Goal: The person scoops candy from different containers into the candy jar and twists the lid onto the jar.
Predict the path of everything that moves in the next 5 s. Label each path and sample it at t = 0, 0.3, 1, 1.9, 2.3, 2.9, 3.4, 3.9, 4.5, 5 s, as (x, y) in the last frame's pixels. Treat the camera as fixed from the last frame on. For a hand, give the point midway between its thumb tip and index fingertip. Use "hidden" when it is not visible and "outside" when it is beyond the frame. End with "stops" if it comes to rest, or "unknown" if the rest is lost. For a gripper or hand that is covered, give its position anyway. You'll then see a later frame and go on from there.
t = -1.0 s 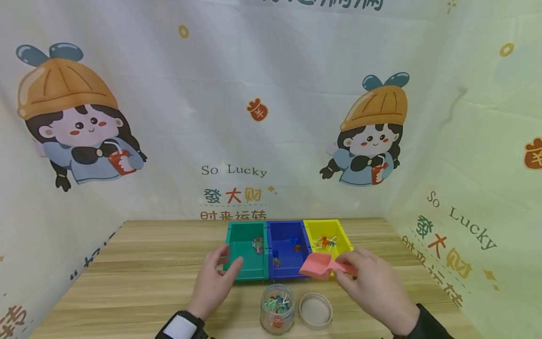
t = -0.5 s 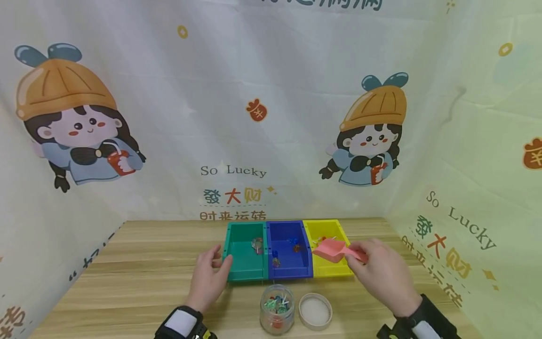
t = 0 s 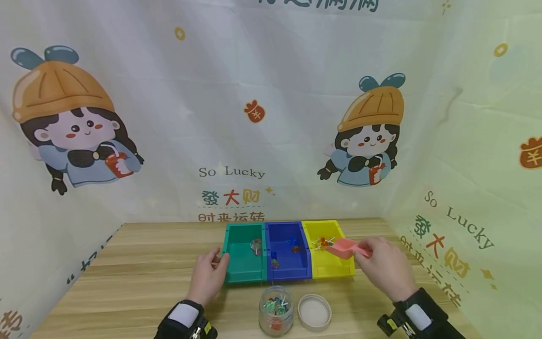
pink plastic scoop: (345, 248) (345, 252) (333, 259) (321, 244) (320, 241) (321, 237) (326, 232) (326, 232) (326, 230) (322, 235)
bunch of small colorful lollipops: (322, 244) (322, 244) (322, 244) (320, 239) (320, 237) (321, 235) (326, 235) (326, 234) (328, 232) (326, 237)
left hand: (220, 244) (221, 244) (222, 245) (222, 245) (222, 245) (222, 246) (221, 245) (223, 239) (237, 252) (254, 274)
right hand: (344, 245) (344, 247) (332, 253) (317, 246) (318, 247) (318, 247) (321, 244) (323, 240) (327, 238) (327, 242)

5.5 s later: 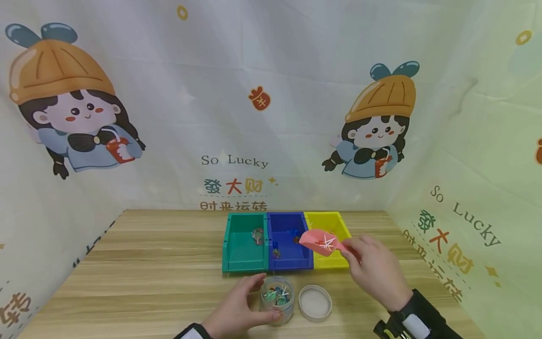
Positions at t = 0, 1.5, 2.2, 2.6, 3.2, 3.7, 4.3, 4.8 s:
pink plastic scoop: (321, 242) (303, 278) (306, 274) (316, 251) (336, 235) (337, 245) (338, 251) (337, 251)
bunch of small colorful lollipops: (326, 243) (294, 283) (277, 295) stops
right hand: (331, 245) (310, 266) (313, 262) (324, 247) (339, 234) (338, 244) (337, 250) (339, 251)

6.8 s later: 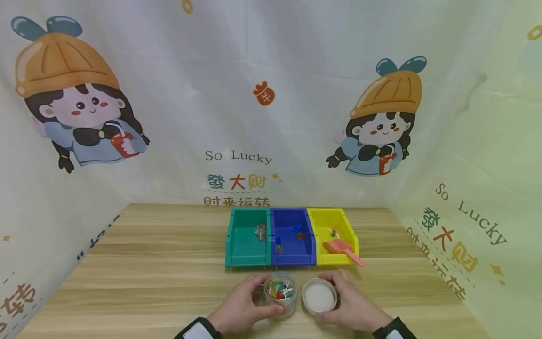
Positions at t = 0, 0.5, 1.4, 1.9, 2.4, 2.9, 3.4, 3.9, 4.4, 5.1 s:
white round jar lid: (319, 297) (323, 281) (298, 260) (283, 280) (281, 286) stops
right hand: (307, 287) (308, 268) (286, 250) (273, 278) (269, 286) stops

